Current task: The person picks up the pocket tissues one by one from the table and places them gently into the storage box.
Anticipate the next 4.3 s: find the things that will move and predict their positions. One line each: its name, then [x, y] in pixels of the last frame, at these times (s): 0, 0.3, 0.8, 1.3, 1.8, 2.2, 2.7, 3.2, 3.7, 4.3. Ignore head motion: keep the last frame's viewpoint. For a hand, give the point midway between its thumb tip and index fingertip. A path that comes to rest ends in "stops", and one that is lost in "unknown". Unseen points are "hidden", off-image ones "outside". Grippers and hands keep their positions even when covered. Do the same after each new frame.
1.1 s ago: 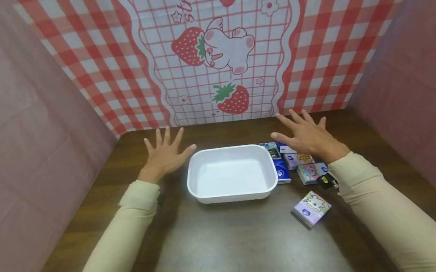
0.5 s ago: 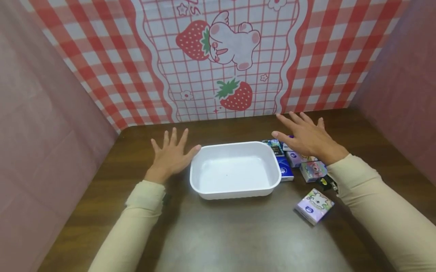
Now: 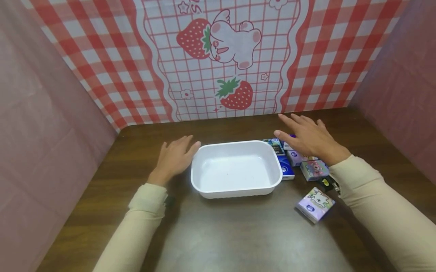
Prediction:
left hand: [200, 139] [202, 142] [203, 143] [204, 146] [206, 147] [206, 148] [208, 150] stops
right hand: [281, 124] [281, 125] [283, 125] [282, 128] [284, 129] [285, 131] [287, 134] [292, 142] [297, 147] [304, 156]

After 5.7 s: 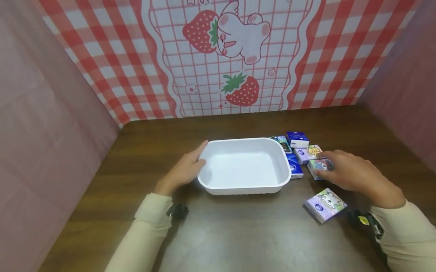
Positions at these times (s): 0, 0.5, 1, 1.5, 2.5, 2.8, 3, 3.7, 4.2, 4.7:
light blue and pink cartoon tissue pack: [322, 168] [323, 167] [322, 168] [322, 168] [320, 167] [320, 166] [321, 165] [321, 163] [317, 162] [317, 160]

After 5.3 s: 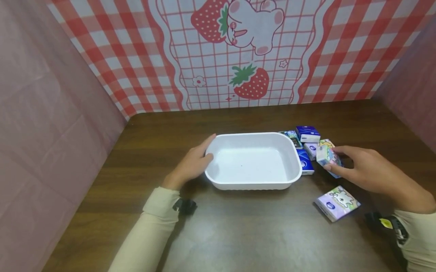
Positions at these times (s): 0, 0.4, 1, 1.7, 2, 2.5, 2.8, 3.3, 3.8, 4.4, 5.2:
light blue and pink cartoon tissue pack: [330, 159] [328, 158] [321, 156] [318, 153] [315, 151] [310, 147] [307, 145] [304, 142] [303, 141] [300, 142] [292, 145]
right hand: [331, 158] [330, 158] [323, 155] [321, 152] [317, 150] [312, 146] [310, 145] [307, 143] [306, 141] [302, 143] [294, 145]

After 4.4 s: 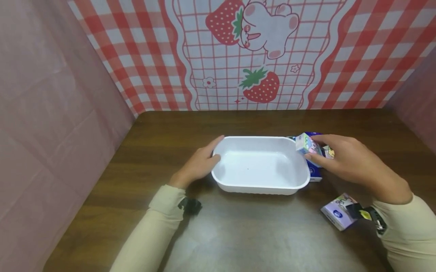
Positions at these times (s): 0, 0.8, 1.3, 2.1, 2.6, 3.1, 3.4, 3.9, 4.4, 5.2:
light blue and pink cartoon tissue pack: [309, 147] [301, 150] [296, 152] [290, 158] [288, 162] [286, 165] [284, 168] [283, 172] [283, 172] [282, 175]
right hand: [312, 148] [304, 150] [298, 153] [290, 159] [286, 163] [285, 165] [284, 168] [282, 171] stops

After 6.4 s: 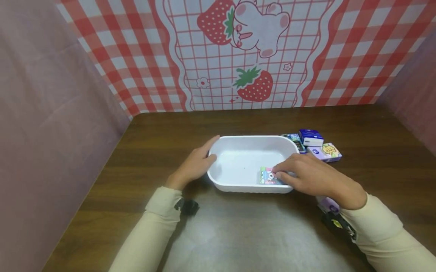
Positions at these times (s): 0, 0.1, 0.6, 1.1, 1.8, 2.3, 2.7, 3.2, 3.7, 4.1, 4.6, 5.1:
right hand: [277, 174] [277, 174] [275, 176] [277, 173] [284, 163] [289, 159] [295, 155] [302, 149] [307, 151] [307, 154] [305, 157] [300, 162]

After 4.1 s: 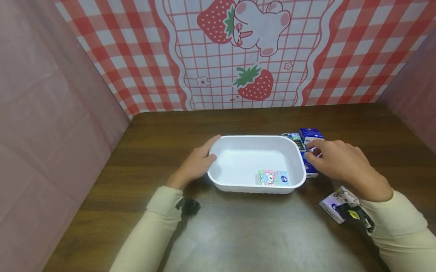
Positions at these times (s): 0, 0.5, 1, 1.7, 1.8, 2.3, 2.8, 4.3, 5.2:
dark blue tissue pack: [309, 166] [309, 166] [309, 163] [309, 164] [309, 164] [309, 164] [309, 163] [308, 148] [304, 142]
right hand: [308, 153] [306, 157] [301, 162] [301, 166] [301, 165] [301, 165] [302, 163] [319, 145] [318, 138]

